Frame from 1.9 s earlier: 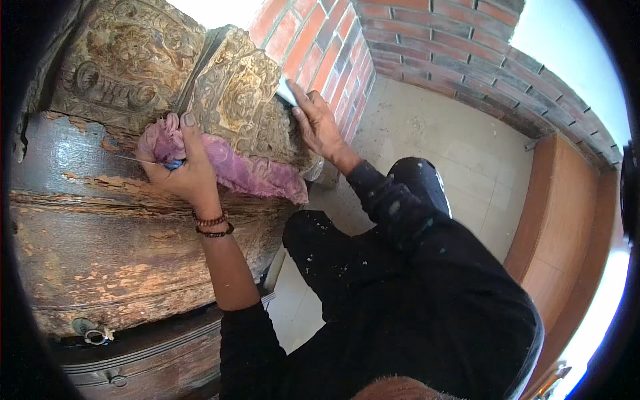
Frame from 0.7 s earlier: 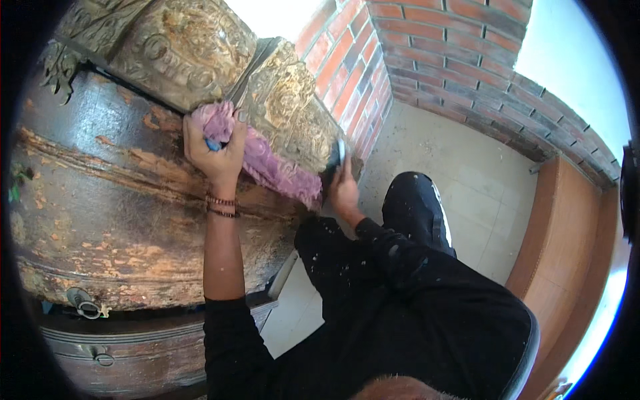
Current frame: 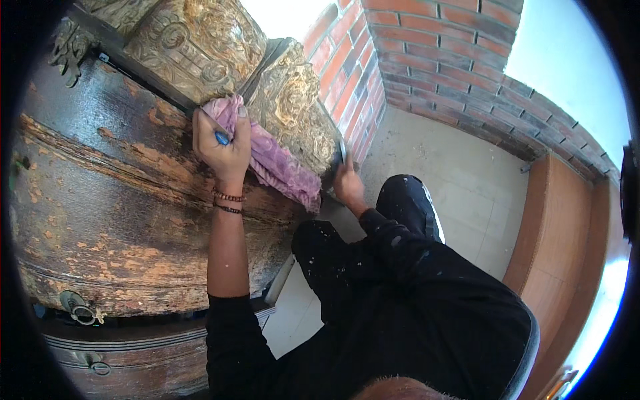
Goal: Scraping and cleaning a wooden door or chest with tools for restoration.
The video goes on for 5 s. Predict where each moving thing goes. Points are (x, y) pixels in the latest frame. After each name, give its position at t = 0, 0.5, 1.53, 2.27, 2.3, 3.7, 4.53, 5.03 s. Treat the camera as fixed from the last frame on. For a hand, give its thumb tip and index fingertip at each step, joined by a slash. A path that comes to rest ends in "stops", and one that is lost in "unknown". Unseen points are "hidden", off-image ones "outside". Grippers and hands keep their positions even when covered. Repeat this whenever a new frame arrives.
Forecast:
pink cloth rag: (262, 155) (263, 156) (245, 155) (263, 159) (261, 156) (239, 158) (239, 153) (241, 153)
light blue scrub brush with black bristles: (341, 156) (333, 133) (295, 151) (328, 156) (336, 152) (290, 154) (279, 173) (284, 171)
putty knife with blue handle: (216, 130) (216, 132) (203, 137) (214, 133) (211, 131) (213, 125) (211, 129) (204, 131)
left hand: (239, 110)/(223, 113) (234, 113)/(218, 112) (227, 119)/(216, 107) (234, 116)/(220, 105) (234, 116)/(220, 106) (233, 124)/(215, 106) stops
right hand: (336, 170)/(341, 153) (341, 150)/(341, 127) (304, 146)/(316, 124) (341, 151)/(331, 155) (354, 150)/(335, 166) (270, 160)/(272, 157) (280, 166)/(272, 164) (287, 197)/(299, 181)

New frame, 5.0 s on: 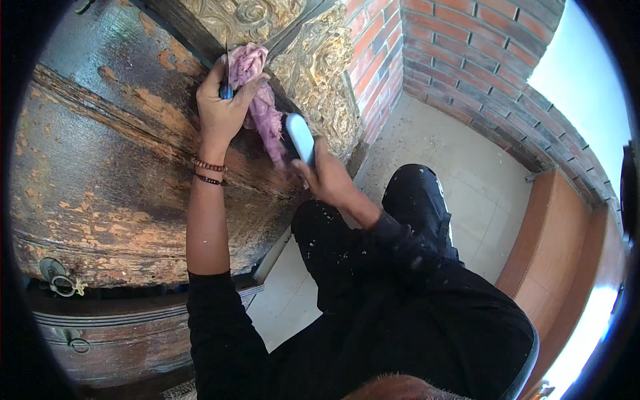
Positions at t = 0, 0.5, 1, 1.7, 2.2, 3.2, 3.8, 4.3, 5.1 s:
pink cloth rag: (263, 108) (265, 124) (276, 122) (281, 124) (279, 125) (278, 122) (278, 119) (281, 125) (279, 128)
light blue scrub brush with black bristles: (300, 139) (336, 152) (324, 127) (324, 138) (320, 134) (318, 137) (325, 145) (360, 146) (353, 137)
putty knife with blue handle: (226, 78) (241, 67) (234, 79) (238, 80) (227, 84) (222, 84) (228, 80) (222, 82) (214, 93)
left hand: (263, 77)/(249, 57) (244, 85)/(244, 50) (257, 81)/(248, 55) (260, 83)/(249, 58) (256, 84)/(246, 57) (254, 85)/(244, 66) (257, 83)/(250, 67) (252, 86)/(244, 73) (246, 84)/(236, 80)
right hand: (300, 167)/(314, 152) (324, 168)/(343, 160) (322, 150)/(343, 144) (325, 156)/(343, 148) (323, 149)/(340, 138) (325, 141)/(345, 136) (318, 152)/(338, 147) (347, 153)/(364, 150) (346, 139)/(356, 141)

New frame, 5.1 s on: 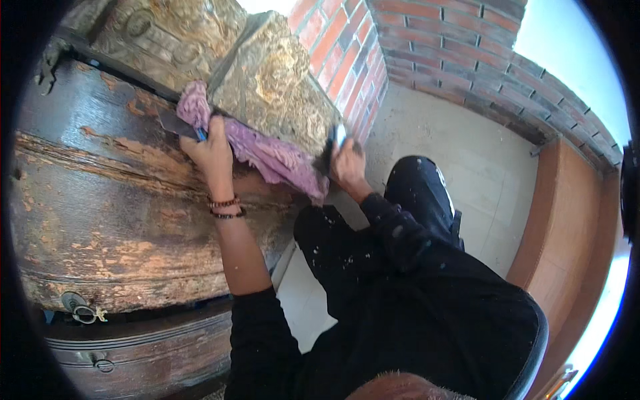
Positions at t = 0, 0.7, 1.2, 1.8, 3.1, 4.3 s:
pink cloth rag: (252, 148) (249, 140) (259, 136) (258, 136) (282, 151) (317, 180)
light blue scrub brush with black bristles: (338, 140) (306, 96) (309, 93) (337, 116) (366, 159) (285, 197)
putty knife with blue handle: (186, 128) (215, 62) (213, 64) (226, 57) (272, 173) (367, 223)
left hand: (212, 114)/(204, 111) (231, 57)/(212, 36) (233, 66)/(200, 37) (236, 57)/(213, 35) (280, 167)/(257, 139) (272, 191)/(280, 180)
right hand: (330, 144)/(341, 143) (313, 110)/(325, 106) (315, 106)/(325, 97) (333, 119)/(341, 116) (371, 162)/(378, 154) (388, 224)/(386, 230)

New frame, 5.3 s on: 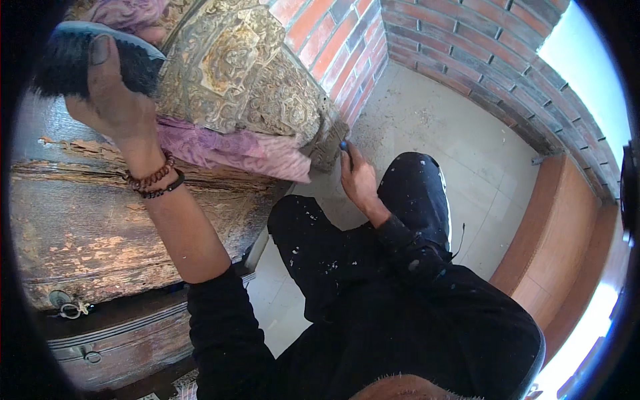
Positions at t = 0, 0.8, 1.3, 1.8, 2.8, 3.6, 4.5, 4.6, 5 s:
pink cloth rag: (205, 146) (198, 148) (198, 145) (195, 150) (197, 147) (196, 152) (196, 145) (199, 146) (190, 154)
putty knife with blue handle: (344, 144) (339, 133) (328, 126) (333, 135) (341, 126) (347, 101) (342, 121) (335, 127) (338, 121)
left hand: (118, 63)/(108, 36) (111, 69)/(106, 40) (115, 54)/(108, 31) (89, 65)/(90, 48) (120, 50)/(115, 35) (124, 44)/(129, 27) (120, 59)/(131, 34) (135, 44)/(147, 21) (129, 35)/(135, 16)
right hand: (345, 156)/(348, 144) (342, 154)/(346, 141) (328, 145)/(335, 127) (336, 148)/(342, 132) (341, 139)/(346, 128) (353, 104)/(356, 100) (344, 135)/(348, 133) (343, 139)/(349, 140) (341, 133)/(349, 132)

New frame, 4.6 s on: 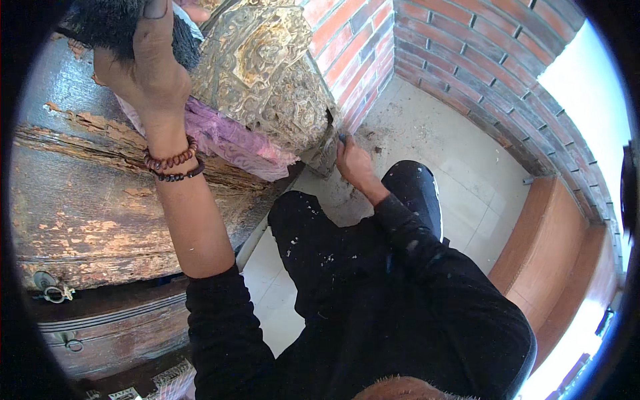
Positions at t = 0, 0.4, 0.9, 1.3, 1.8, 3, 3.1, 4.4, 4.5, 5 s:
pink cloth rag: (218, 134) (212, 140) (210, 141) (199, 145) (211, 137) stops
light blue scrub brush with black bristles: (134, 28) (136, 30) (138, 36) (115, 46) (135, 37) (127, 29) (124, 34) (130, 22) (125, 28) (127, 29)
putty knife with blue handle: (338, 133) (341, 128) (352, 124) (352, 115) (360, 117) (344, 131) (345, 131) (344, 130) (334, 140) (346, 131)
left hand: (166, 20)/outside (168, 7)/outside (166, 13)/outside (149, 19)/(149, 8) (159, 18)/(149, 3) (138, 33)/(135, 3) (138, 33)/(136, 4) (127, 17)/(145, 9) (142, 23)/(146, 20) (154, 28)/(150, 9)
right hand: (344, 146)/(350, 147) (343, 140)/(351, 139) (355, 127)/(364, 123) (363, 120)/(373, 116) (362, 117)/(373, 113) (342, 144)/(348, 139) (345, 143)/(350, 137) (347, 146)/(355, 143) (337, 154)/(345, 150) (350, 146)/(356, 140)

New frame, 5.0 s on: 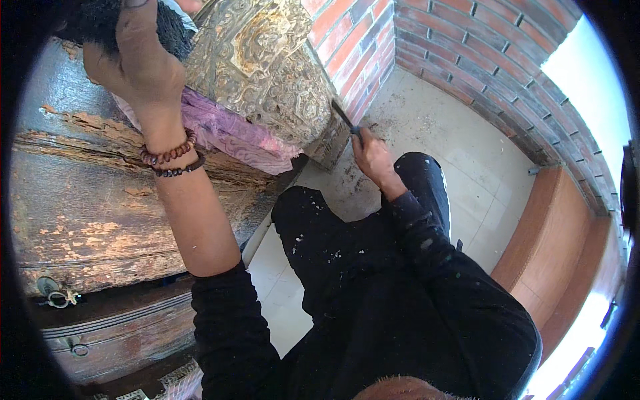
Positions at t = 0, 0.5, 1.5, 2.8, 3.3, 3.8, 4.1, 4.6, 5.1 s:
light blue scrub brush with black bristles: (125, 22) (133, 22) (115, 34) (120, 30) (125, 21) (137, 16) (177, 9) (181, 7) (186, 6)
left hand: (152, 20)/(148, 1) outside (114, 26)/(100, 22) (138, 25)/(126, 3) (138, 10)/outside outside outside outside outside
right hand: (355, 138)/(360, 132) (365, 128)/(368, 116) (345, 146)/(351, 142) (340, 153)/(347, 128) (355, 153)/(360, 131) (348, 150)/(353, 130) (349, 134)/(351, 119) (349, 130)/(352, 106) (359, 125)/(360, 104)

